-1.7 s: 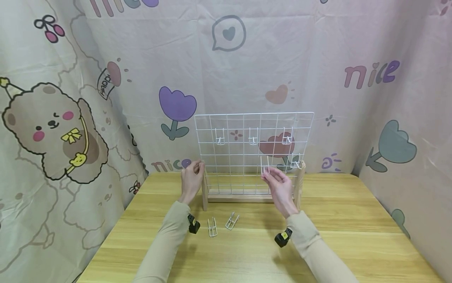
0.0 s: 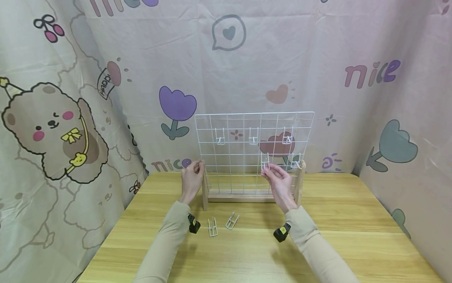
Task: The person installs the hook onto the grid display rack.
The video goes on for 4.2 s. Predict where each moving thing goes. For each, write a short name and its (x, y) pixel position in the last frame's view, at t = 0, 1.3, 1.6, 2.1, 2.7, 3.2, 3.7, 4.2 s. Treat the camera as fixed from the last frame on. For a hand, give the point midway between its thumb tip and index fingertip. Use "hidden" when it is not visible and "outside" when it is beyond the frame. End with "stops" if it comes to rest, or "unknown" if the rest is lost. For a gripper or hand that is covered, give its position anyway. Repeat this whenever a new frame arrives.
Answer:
right hand: (263, 168) (262, 174) (251, 186) (233, 205) (225, 215) stops

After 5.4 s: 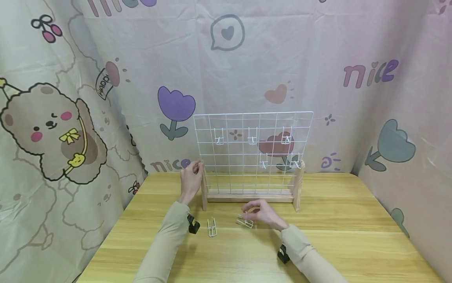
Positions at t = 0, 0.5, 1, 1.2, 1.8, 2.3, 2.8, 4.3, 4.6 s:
white wire hook: (245, 222) (245, 221) (245, 222) (245, 222) (245, 222) (244, 222) (244, 222) (242, 220) (241, 213)
right hand: (240, 217) (242, 221) (243, 223) (243, 222) (243, 224) (243, 224) (244, 226) (243, 223) (241, 219)

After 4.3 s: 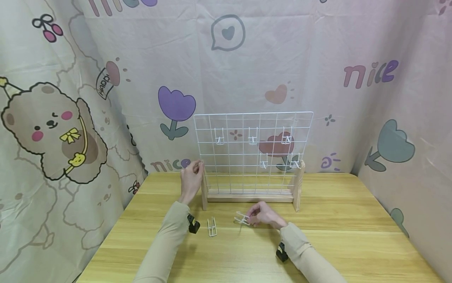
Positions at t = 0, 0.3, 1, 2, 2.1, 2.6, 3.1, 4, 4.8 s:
white wire hook: (242, 219) (241, 212) (240, 201) (237, 183) (236, 180) (236, 170) (235, 163) (235, 158) (235, 162)
right hand: (244, 223) (242, 219) (239, 206) (234, 189) (234, 187) (233, 177) (232, 170) (232, 165) (232, 169)

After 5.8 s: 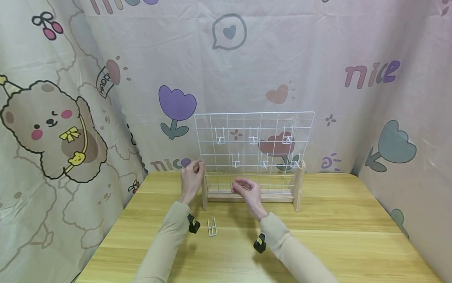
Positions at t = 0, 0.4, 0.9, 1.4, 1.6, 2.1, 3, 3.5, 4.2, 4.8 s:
white wire hook: (213, 226) (213, 226) (211, 227) (211, 228) (214, 228) (239, 229) (266, 233) stops
right hand: (229, 184) (212, 211) (206, 219) (204, 219) (207, 219) (234, 217) (262, 224) (266, 233) stops

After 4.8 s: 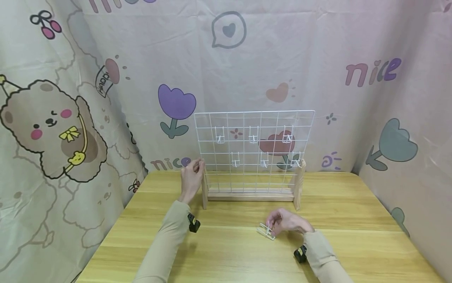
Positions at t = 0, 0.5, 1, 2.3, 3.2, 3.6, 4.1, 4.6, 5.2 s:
white wire hook: (266, 232) (266, 232) (266, 232) (268, 229) (269, 212) (271, 203) (274, 194) (277, 189) (278, 183)
right hand: (268, 234) (268, 235) (269, 236) (269, 233) (268, 217) (270, 208) (274, 200) (275, 195) (276, 188)

